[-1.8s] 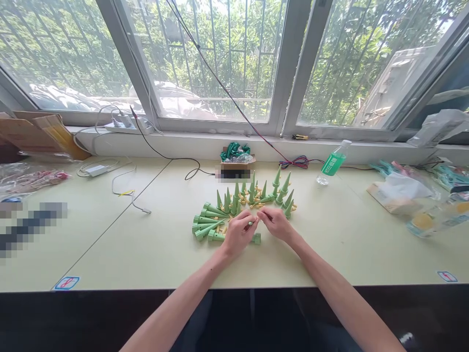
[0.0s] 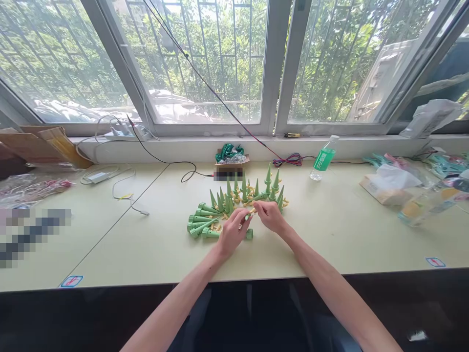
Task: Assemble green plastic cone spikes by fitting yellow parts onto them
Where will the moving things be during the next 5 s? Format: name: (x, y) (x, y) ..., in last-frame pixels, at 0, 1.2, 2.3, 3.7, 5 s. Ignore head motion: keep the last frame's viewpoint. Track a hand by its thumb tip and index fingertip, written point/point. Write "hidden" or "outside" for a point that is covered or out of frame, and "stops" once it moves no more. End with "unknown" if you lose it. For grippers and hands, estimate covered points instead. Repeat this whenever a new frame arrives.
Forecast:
green plastic cone spike: (245, 220) (243, 223) (220, 194) hidden (226, 204)
green plastic cone spike: hidden hidden (261, 196) hidden (257, 208)
left hand: (249, 218)/(252, 215) (248, 220)/(251, 219) (232, 194)/(230, 198) (238, 205)/(240, 203) (259, 219)/(259, 226)
right hand: (255, 202)/(262, 215) (249, 208)/(258, 220) (252, 205)/(253, 218) (261, 200)/(258, 198) (261, 212)/(252, 207)

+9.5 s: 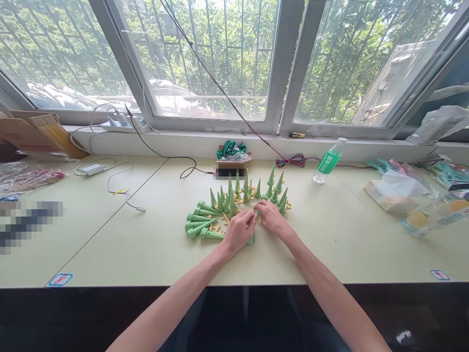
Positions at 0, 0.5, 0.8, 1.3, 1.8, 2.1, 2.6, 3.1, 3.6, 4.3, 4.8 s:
green plastic cone spike: (257, 213) (256, 212) (256, 211) (254, 210) (250, 208) stops
small yellow plastic part: hidden hidden hidden hidden hidden hidden hidden (258, 216) (260, 204) (257, 206) (256, 207)
left hand: (255, 217)/(256, 222) (255, 216)/(256, 222) (255, 216)/(256, 221) (256, 217)/(257, 208) (253, 214)/(252, 212) stops
right hand: (264, 215)/(253, 212) (259, 214)/(252, 213) (259, 208)/(253, 209) (258, 201)/(255, 199) (263, 208)/(258, 211) (262, 210)/(260, 214) (262, 221)/(257, 218) (264, 218)/(259, 220) (264, 206)/(257, 207) (263, 207)/(257, 206) (261, 209)/(256, 207)

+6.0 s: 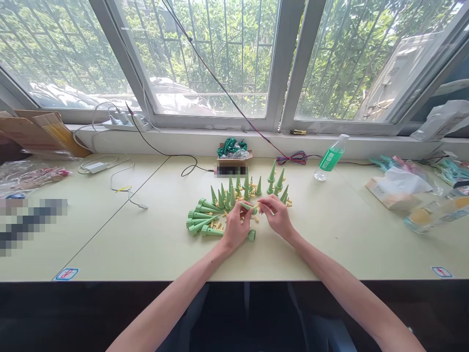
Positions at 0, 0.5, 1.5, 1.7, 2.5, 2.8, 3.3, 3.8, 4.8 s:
green plastic cone spike: (248, 208) (248, 209) (244, 211) (244, 211) (251, 213) (255, 210) (258, 208) (259, 211) (258, 216)
right hand: (262, 204)/(257, 203) (261, 206)/(256, 206) (257, 211)/(252, 210) (256, 211)/(252, 210) (259, 206)/(258, 212) (262, 202)/(261, 210) (266, 201)/(264, 209) (265, 202)/(268, 214) (260, 208)/(262, 209)

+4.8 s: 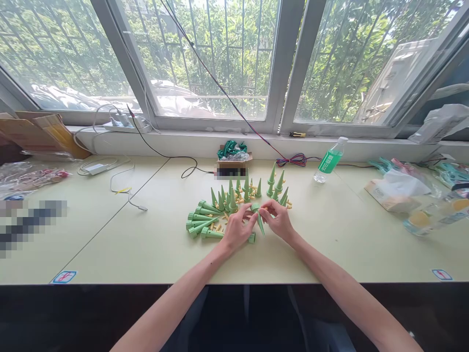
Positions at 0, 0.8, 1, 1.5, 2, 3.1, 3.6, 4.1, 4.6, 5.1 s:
green plastic cone spike: (259, 218) (257, 217) (256, 215) (257, 216) (259, 208) (256, 211) (256, 213) (257, 213) (259, 210) (259, 215)
left hand: (258, 216)/(255, 205) (256, 214)/(255, 209) (255, 213)/(254, 209) (256, 214)/(255, 208) (248, 208)/(256, 225) (260, 219)/(260, 216) (260, 217)/(259, 216) (258, 217)/(260, 211) (257, 215)/(258, 210) (255, 213)/(253, 226)
right hand: (260, 210)/(263, 211) (262, 205)/(267, 216) (262, 205)/(265, 216) (263, 205)/(269, 219) (268, 204)/(268, 214) (262, 208)/(265, 216) (261, 208)/(264, 216) (263, 205)/(265, 214) stops

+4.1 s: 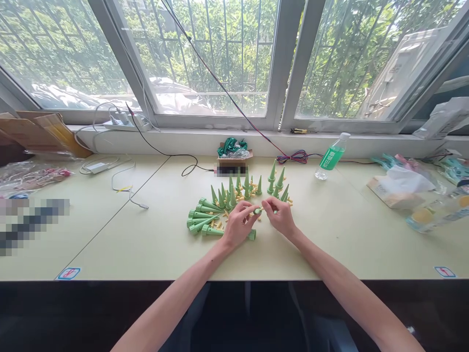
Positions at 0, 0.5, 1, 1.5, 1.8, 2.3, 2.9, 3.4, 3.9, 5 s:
left hand: (258, 214)/(261, 208) (257, 212)/(258, 208) (255, 210)/(253, 223) (256, 210)/(255, 217) (256, 209)/(255, 212) (258, 213)/(255, 210) (259, 215)/(258, 205) (258, 213)/(258, 202) (251, 208)/(260, 222) (260, 217)/(263, 209)

